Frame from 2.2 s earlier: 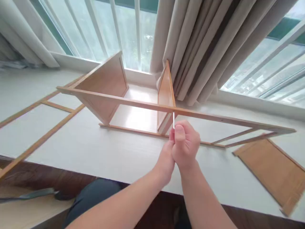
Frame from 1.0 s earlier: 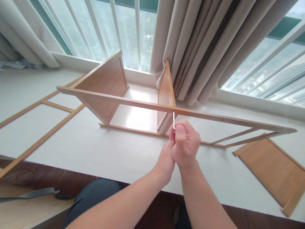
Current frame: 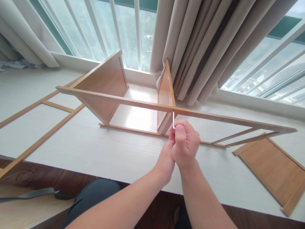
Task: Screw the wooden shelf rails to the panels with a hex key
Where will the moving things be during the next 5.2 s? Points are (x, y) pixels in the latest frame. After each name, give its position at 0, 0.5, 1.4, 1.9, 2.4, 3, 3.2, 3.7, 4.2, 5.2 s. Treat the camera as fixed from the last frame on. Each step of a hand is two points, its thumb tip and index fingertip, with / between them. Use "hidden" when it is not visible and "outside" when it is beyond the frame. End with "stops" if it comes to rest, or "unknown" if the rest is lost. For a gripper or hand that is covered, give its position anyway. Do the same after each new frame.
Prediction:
left hand: (179, 137)/(187, 139) (180, 137)/(187, 139) (179, 136)/(186, 138) (178, 136)/(186, 138) (178, 137)/(186, 139) (179, 137)/(186, 139) (179, 137)/(186, 138) (179, 138)/(185, 139) (179, 137)/(186, 140) (170, 115)/(170, 126)

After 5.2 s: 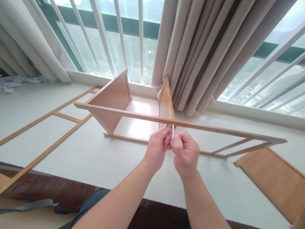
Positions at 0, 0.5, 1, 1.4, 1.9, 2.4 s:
right hand: (175, 136)/(173, 147) (172, 137)/(175, 146) (167, 138)/(177, 146) (165, 139)/(177, 146) (166, 139)/(176, 145) (165, 137)/(175, 144)

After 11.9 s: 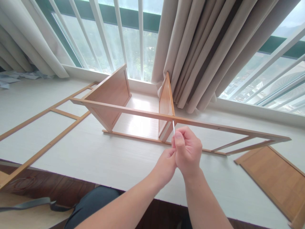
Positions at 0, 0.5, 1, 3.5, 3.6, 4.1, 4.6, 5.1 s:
right hand: (176, 133)/(175, 142) (176, 133)/(175, 142) (176, 133)/(175, 142) (179, 132)/(174, 141) (179, 132)/(175, 141) (181, 131)/(181, 138) (176, 138)/(177, 143) (177, 139)/(179, 144)

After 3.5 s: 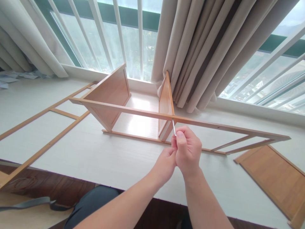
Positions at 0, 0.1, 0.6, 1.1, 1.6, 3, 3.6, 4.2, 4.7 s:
left hand: (182, 150)/(177, 161) (181, 150)/(176, 160) (173, 142)/(171, 145) (175, 145)/(178, 140) (176, 145)/(177, 142) (174, 145)/(179, 144) (174, 144)/(178, 145) (172, 142)/(174, 143) (171, 139)/(172, 142)
right hand: (178, 132)/(174, 141) (179, 131)/(174, 141) (181, 131)/(180, 138) (175, 137)/(177, 142) (176, 138)/(179, 143) (176, 140)/(179, 147) (176, 140)/(179, 146) (175, 140)/(177, 145) (178, 143)/(176, 143)

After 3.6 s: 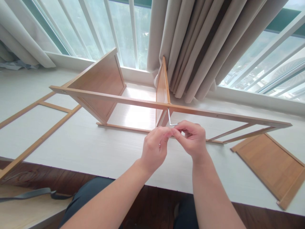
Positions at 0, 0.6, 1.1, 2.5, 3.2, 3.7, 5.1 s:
left hand: (169, 134)/(173, 135) (167, 133)/(169, 133) (166, 129)/(168, 132) (161, 114)/(169, 123) (170, 114)/(172, 121) (169, 113)/(171, 121) (166, 120)/(168, 127)
right hand: (172, 130)/(175, 136) (171, 130)/(173, 135) (173, 133)/(171, 134) (172, 124)/(167, 139) (161, 128)/(169, 138) (160, 129)/(168, 133) (162, 129)/(167, 123)

